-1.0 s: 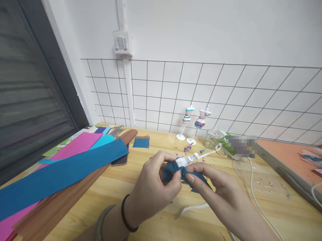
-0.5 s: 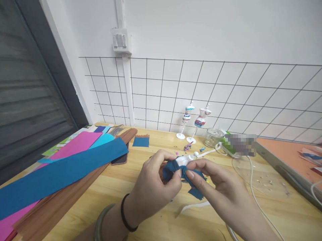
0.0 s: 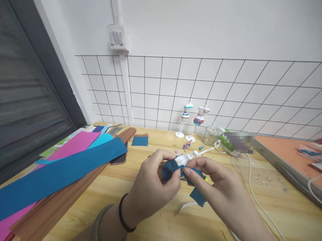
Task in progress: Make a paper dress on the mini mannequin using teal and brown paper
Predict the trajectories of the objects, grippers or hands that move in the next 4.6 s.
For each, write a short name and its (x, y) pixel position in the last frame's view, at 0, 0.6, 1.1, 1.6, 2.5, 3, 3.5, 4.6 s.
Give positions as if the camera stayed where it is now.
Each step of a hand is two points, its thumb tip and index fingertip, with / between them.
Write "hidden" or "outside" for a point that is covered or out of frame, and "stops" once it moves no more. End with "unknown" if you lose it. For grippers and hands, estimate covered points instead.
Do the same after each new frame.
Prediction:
mini mannequin with teal and brown paper skirt: (169, 174) (164, 182) (161, 183) (162, 189) (162, 192) (161, 188) (162, 187) (165, 191)
teal paper strip with zigzag edge: (187, 173) (181, 170) (174, 165) (176, 167) (177, 173) (176, 173) (179, 173) (183, 171)
left hand: (177, 171)/(177, 163) (169, 158)/(165, 158) (164, 154)/(161, 155) (166, 157)/(163, 158) (167, 158)/(164, 160) (168, 157)/(167, 158) (169, 159)/(169, 157) (178, 171)/(175, 159)
right hand: (185, 168)/(184, 172) (184, 168)/(184, 163) (183, 171)/(176, 165) (186, 176)/(175, 176) (181, 184)/(169, 181) (185, 157)/(183, 172) (183, 173)/(189, 186) (182, 169)/(186, 183)

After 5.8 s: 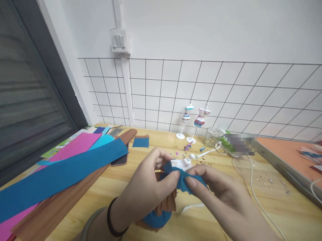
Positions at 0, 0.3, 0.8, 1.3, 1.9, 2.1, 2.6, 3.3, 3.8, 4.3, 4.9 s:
mini mannequin with teal and brown paper skirt: (169, 197) (168, 196) (170, 202) (170, 200) (168, 198) (167, 198) (169, 201) (169, 200) (170, 202) (167, 196) (162, 194)
left hand: (177, 172)/(173, 165) (177, 170)/(173, 164) (178, 174)/(174, 166) (178, 172)/(174, 167) (174, 169)/(173, 165) (173, 169)/(172, 165) (178, 174)/(174, 167) (178, 172)/(174, 167) (182, 175)/(176, 167) (175, 167)/(170, 165) (172, 166)/(164, 162)
right hand: (186, 177)/(185, 185) (186, 174)/(186, 184) (185, 175)/(184, 186) (184, 177)/(182, 180) (186, 173)/(183, 180) (187, 171)/(187, 185) (184, 178)/(181, 183) (185, 175)/(183, 179) (185, 174)/(185, 179) (183, 175)/(185, 180) (179, 191)/(180, 177)

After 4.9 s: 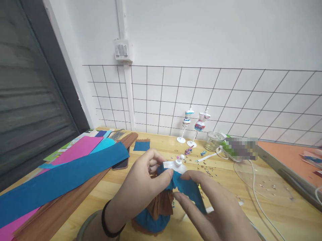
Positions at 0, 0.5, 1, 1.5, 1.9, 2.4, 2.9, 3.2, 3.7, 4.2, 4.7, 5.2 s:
mini mannequin with teal and brown paper skirt: (163, 198) (160, 202) (158, 199) (155, 198) (154, 195) (153, 192) (157, 193) (159, 195) (161, 195) (164, 198) (164, 200) (164, 203)
teal paper strip with zigzag edge: (184, 185) (175, 179) (173, 176) (173, 175) (170, 175) (171, 173) (175, 179) (178, 180) (183, 178) (182, 180) stops
left hand: (172, 170)/(165, 166) (172, 171)/(166, 168) (171, 170)/(164, 167) (168, 166)/(162, 165) (166, 161)/(159, 160) (169, 165)/(159, 159) (170, 168)/(163, 162) (175, 172)/(166, 162) (178, 173)/(170, 165) (176, 173)/(173, 165) (173, 174)/(172, 165) (173, 177)/(173, 167)
right hand: (179, 195)/(181, 181) (179, 196)/(174, 192) (180, 203)/(167, 196) (174, 200)/(162, 198) (175, 199)/(168, 201) (176, 194)/(162, 190) (181, 171)/(183, 173) (180, 177)/(183, 185) (183, 184)/(181, 187) (184, 181)/(177, 178) (183, 180)/(177, 176) (182, 179)/(178, 183)

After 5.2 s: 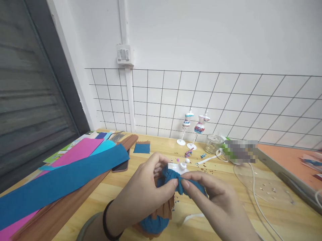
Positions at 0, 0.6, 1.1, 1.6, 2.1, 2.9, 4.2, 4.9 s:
teal paper strip with zigzag edge: (181, 183) (181, 183) (182, 182) (181, 186) (181, 186) (180, 182) (180, 184) (175, 180)
left hand: (173, 179)/(174, 170) (174, 178)/(174, 169) (175, 178)/(174, 172) (172, 175)/(170, 171) (172, 177)/(171, 173) (183, 186)/(175, 170) (171, 169)/(166, 170) (169, 169)/(165, 170)
right hand: (182, 181)/(179, 185) (184, 179)/(184, 187) (184, 179)/(188, 189) (181, 180)/(187, 194) (182, 180)/(188, 193) (182, 176)/(187, 186) (184, 176)/(188, 180) (180, 198)/(171, 195)

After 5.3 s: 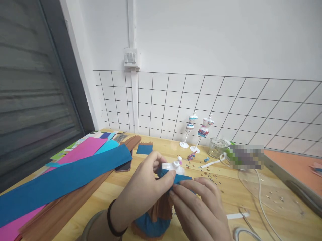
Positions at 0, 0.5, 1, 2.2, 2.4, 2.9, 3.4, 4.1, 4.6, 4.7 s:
mini mannequin with teal and brown paper skirt: (162, 202) (164, 203) (162, 200) (165, 199) (166, 200) (167, 202) (167, 206) (168, 205) stops
teal paper strip with zigzag edge: (179, 179) (179, 183) (181, 180) (182, 179) (181, 180) (181, 183) (182, 187) stops
left hand: (173, 170)/(167, 169) (173, 172)/(170, 172) (175, 169)/(172, 168) (180, 174)/(175, 167) (178, 176)/(176, 168) (175, 174)/(174, 169) (176, 179)/(175, 170) (175, 178)/(176, 171) (179, 175)/(176, 170) (178, 174)/(175, 169)
right hand: (184, 206)/(171, 200) (188, 203)/(174, 196) (179, 199)/(170, 195) (184, 180)/(181, 182) (185, 181)/(182, 183) (185, 183)/(183, 188) (185, 184)/(179, 187) (185, 180)/(188, 187) stops

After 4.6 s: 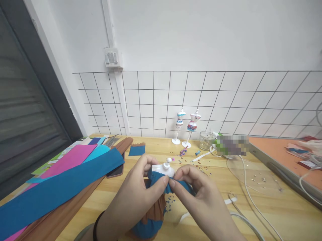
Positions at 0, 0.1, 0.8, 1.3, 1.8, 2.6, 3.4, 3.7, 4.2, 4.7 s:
teal paper strip with zigzag edge: (169, 183) (169, 183) (168, 182) (168, 183) (170, 183) (169, 185) (170, 188) stops
left hand: (165, 174)/(162, 169) (164, 173)/(162, 168) (162, 173)/(160, 170) (164, 172)/(161, 170) (164, 176)/(160, 169) (163, 177)/(160, 168) (166, 184)/(162, 171) stops
right hand: (171, 179)/(175, 185) (170, 179)/(174, 185) (166, 184)/(167, 200) (161, 188)/(167, 201) (161, 189)/(166, 198) (170, 183)/(169, 192) (171, 184)/(170, 191) (172, 184)/(169, 190) (172, 182)/(173, 188) (173, 180)/(178, 182)

